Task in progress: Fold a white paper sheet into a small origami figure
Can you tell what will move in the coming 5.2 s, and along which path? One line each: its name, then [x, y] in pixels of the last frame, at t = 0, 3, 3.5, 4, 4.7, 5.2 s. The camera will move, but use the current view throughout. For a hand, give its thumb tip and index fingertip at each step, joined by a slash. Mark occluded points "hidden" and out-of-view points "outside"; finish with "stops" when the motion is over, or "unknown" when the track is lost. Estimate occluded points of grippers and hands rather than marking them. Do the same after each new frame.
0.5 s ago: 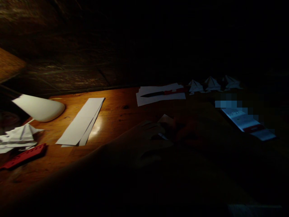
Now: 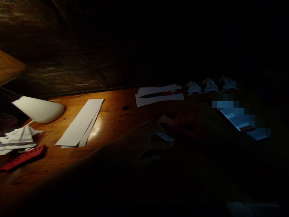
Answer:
left hand: [159, 157]/[173, 146] [158, 157]/[171, 148] [158, 157]/[170, 148] [158, 156]/[169, 148] [161, 155]/[167, 141] [160, 154]/[166, 141]

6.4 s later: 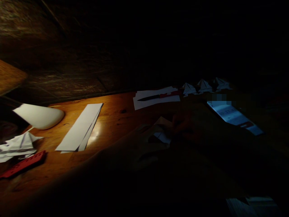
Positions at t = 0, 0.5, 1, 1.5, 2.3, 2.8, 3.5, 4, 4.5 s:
small folded white paper: [162, 130] [162, 129] [162, 129] [163, 130] [162, 129] [164, 133] [165, 135] [169, 140] [169, 140]
left hand: [156, 158]/[168, 146] [157, 158]/[170, 148] [157, 158]/[169, 147] [157, 159]/[169, 148] [156, 158]/[169, 148] [154, 158]/[163, 152] [153, 161]/[163, 156] [157, 165]/[167, 162] [156, 166]/[168, 162]
right hand: [180, 134]/[171, 139] [180, 135]/[171, 141] [179, 134]/[168, 138] [179, 134]/[174, 138] [176, 137]/[169, 140] [178, 133]/[171, 130] [178, 134]/[172, 134] [181, 136]/[174, 136] [180, 135]/[174, 138]

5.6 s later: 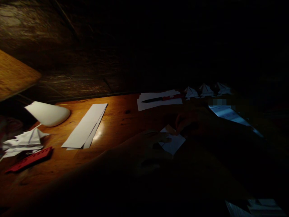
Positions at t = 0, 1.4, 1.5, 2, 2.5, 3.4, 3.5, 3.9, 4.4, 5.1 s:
left hand: [158, 165]/[172, 158] [158, 167]/[172, 159] [159, 167]/[172, 158] [160, 165]/[173, 159] [159, 166]/[173, 160] [158, 168]/[172, 160] [158, 167]/[172, 159] [158, 167]/[172, 159] [161, 168]/[170, 159] [165, 171]/[173, 157]
right hand: [183, 134]/[176, 136] [172, 126]/[172, 130] [172, 126]/[172, 130] [169, 128]/[174, 128] [170, 127]/[173, 127] [170, 126]/[173, 126] [170, 126]/[173, 127] [171, 126]/[172, 127] [169, 126]/[173, 127] [168, 126]/[173, 127]

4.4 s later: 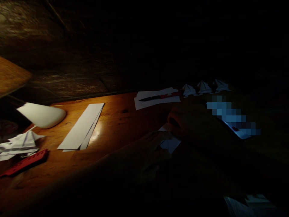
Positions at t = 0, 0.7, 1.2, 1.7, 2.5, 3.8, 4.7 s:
right hand: [167, 124]/[171, 125] [166, 124]/[171, 125] [172, 127]/[170, 124] [170, 129]/[169, 125] [169, 130]/[171, 125] [171, 129]/[165, 120] [172, 129]/[160, 122]

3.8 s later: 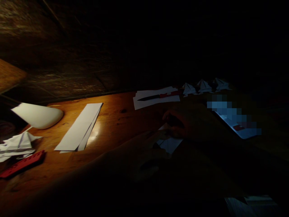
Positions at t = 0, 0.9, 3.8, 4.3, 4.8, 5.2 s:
left hand: [156, 167]/[169, 157] [156, 168]/[168, 157] [157, 167]/[169, 158] [157, 168]/[170, 157] [158, 168]/[170, 157] [161, 169]/[166, 152]

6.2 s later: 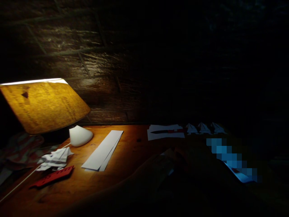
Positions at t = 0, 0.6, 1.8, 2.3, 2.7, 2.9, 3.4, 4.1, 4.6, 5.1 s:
left hand: [172, 191]/[177, 169] [170, 185]/[173, 175] [168, 179]/[171, 168] [168, 181]/[171, 169] [168, 181]/[171, 170] [168, 181]/[171, 170] [169, 181]/[172, 170] [170, 181]/[173, 168] [169, 188]/[176, 164] [169, 189]/[176, 166]
right hand: [176, 159]/[175, 157] [177, 155]/[173, 149] [177, 156]/[174, 153] [174, 160]/[171, 156] [177, 160]/[171, 153] unknown

